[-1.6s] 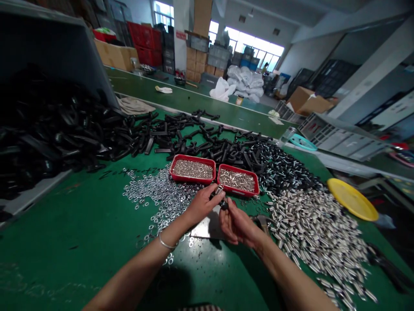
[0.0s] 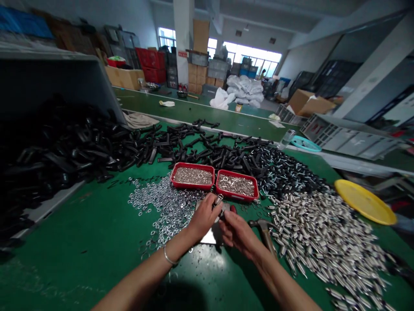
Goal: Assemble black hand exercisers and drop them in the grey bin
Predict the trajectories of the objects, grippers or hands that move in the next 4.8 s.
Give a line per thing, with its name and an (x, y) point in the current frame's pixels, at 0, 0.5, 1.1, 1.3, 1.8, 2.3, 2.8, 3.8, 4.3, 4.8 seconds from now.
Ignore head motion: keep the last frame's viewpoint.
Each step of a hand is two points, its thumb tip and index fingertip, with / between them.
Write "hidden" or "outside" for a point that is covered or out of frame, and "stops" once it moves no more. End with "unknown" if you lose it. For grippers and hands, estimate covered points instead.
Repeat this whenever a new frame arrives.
black exerciser handle with spring: (218, 223) (220, 224) (223, 224) (223, 226) (210, 217) (210, 217) (210, 217) (215, 219) (215, 218) (223, 225)
claw hammer with wooden handle: (269, 241) (269, 241) (269, 241) (269, 241) (271, 248) (273, 256) (267, 248) (267, 241) (263, 237) (258, 232)
left hand: (221, 202)/(219, 206) (227, 205)/(224, 210) (233, 211)/(231, 215) (234, 216)/(232, 217) (234, 184)/(235, 185) (229, 181)/(232, 180) (229, 184)/(231, 184) (227, 227)/(223, 202) (223, 229)/(220, 200) (230, 242)/(225, 217)
right hand: (225, 212)/(223, 220) (231, 222)/(231, 218) (238, 227)/(238, 230) (238, 225)/(236, 235) (274, 253)/(268, 250) (270, 242)/(267, 236) (264, 245)/(261, 238) (264, 241)/(257, 223) (256, 227)/(250, 211) (234, 221)/(228, 218)

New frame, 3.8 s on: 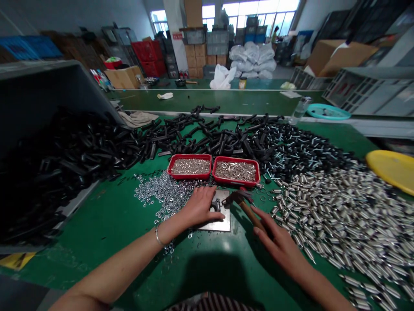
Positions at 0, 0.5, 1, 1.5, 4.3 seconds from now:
black exerciser handle with spring: (212, 206) (212, 205) (216, 213) (206, 212) (208, 223)
claw hammer with wooden handle: (261, 228) (256, 225) (243, 231) stops
left hand: (223, 214)/(218, 189) (219, 216)/(214, 188) (222, 228)/(215, 204) (139, 173)/(139, 169) (194, 183)/(198, 185)
right hand: (257, 228)/(252, 209) (250, 214)/(247, 197) (224, 208)/(220, 206) (215, 193)/(214, 194) (211, 200)/(212, 205)

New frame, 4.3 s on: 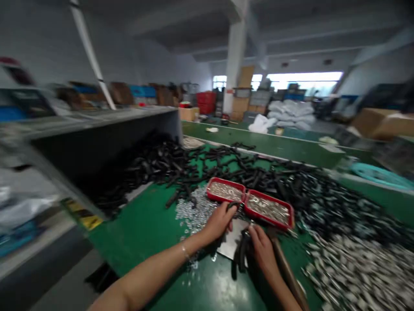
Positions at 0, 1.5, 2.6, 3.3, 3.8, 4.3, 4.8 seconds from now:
black exerciser handle with spring: (243, 249) (252, 259) (241, 250) (241, 250) (241, 250) (239, 250) (242, 252)
black hooked exerciser handle: (232, 208) (248, 229) (233, 235) (233, 235) (233, 235) (235, 235) (242, 233)
claw hammer with wooden handle: (285, 265) (285, 265) (285, 265) (285, 265) (285, 265) (285, 265) (297, 270)
left hand: (239, 206)/(238, 210) (250, 231)/(251, 232) (260, 203)/(259, 204) (250, 206)/(249, 208) (238, 221)/(238, 221) (245, 231)/(243, 235) (249, 248)/(247, 241)
right hand: (251, 228)/(249, 233) (260, 238)/(260, 246) (266, 208)/(268, 209) (269, 214)/(268, 217) (256, 228)/(256, 233) (254, 229)/(254, 229) (282, 255)/(286, 260)

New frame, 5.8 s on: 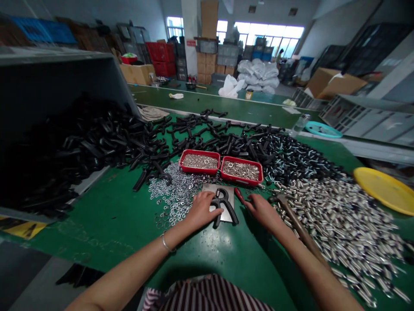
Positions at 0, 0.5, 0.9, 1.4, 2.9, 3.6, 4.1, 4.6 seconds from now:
black exerciser handle with spring: (217, 213) (213, 207) (212, 203) (210, 205) (214, 207) stops
red-handled screwdriver: (243, 201) (239, 183) (234, 183) (221, 186) (258, 205) stops
left hand: (220, 208)/(217, 196) (216, 204)/(215, 193) (217, 203)/(216, 193) (217, 202)/(217, 192) (201, 167)/(205, 167) (201, 164)/(201, 164) (221, 196)/(218, 196) (220, 196)/(220, 197)
right hand: (247, 201)/(248, 201) (236, 180)/(237, 181) (230, 180)/(231, 181) (215, 184)/(219, 185) (250, 188)/(251, 187) (207, 165)/(208, 164) (210, 160)/(208, 160) (210, 159)/(209, 159)

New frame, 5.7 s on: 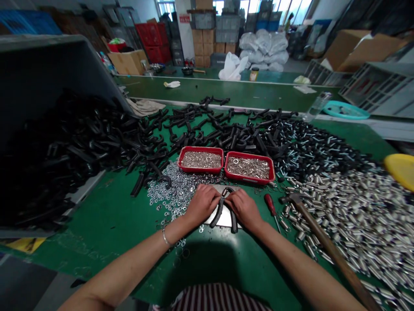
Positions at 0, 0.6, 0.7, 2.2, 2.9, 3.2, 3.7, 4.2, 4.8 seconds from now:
black exerciser handle with spring: (218, 213) (216, 214) (217, 213) (218, 211) (218, 211) (219, 210) (218, 210) (218, 211) (114, 217)
black hooked exerciser handle: (233, 214) (232, 210) (232, 212) (231, 211) (233, 211) (233, 210) (231, 210) (229, 215) (128, 218)
claw hammer with wooden handle: (320, 235) (320, 235) (320, 235) (260, 220) (267, 219) (274, 205) (261, 204) (262, 218) (269, 239)
left hand: (220, 196)/(219, 198) (226, 201)/(225, 203) (225, 202)/(226, 202) (224, 185)/(224, 187) (231, 188)/(228, 189) (229, 192)/(227, 185) (222, 202)/(224, 200) (222, 210)/(218, 207) (128, 218)/(130, 210)
right hand: (226, 201)/(226, 203) (244, 202)/(240, 200) (262, 206)/(257, 203) (250, 203)/(247, 219) (256, 207)/(252, 213) (261, 196)/(259, 203) (245, 191)/(249, 199) (248, 207)/(251, 215) (261, 233)/(255, 225)

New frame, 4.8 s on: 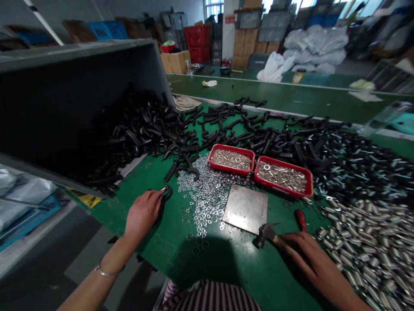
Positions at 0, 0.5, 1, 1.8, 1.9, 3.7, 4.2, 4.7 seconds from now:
black exerciser handle with spring: (149, 195) (146, 205) stops
claw hammer with wooden handle: (298, 257) (288, 249) stops
silver coil spring: hidden hidden (309, 203) (270, 216) (268, 215) (264, 209) (266, 211) (268, 213)
left hand: (161, 199)/(163, 193) (181, 197)/(179, 198) (263, 201)/(259, 197) (268, 215)/(266, 212) (268, 218)/(267, 215) (248, 222)/(257, 214) (149, 154)/(154, 148) (143, 136)/(140, 136)
right hand: (286, 249)/(279, 238) (306, 200)/(305, 199) (303, 205)/(303, 202) (271, 214)/(265, 212) (272, 214)/(268, 211) (262, 214)/(265, 204) unknown

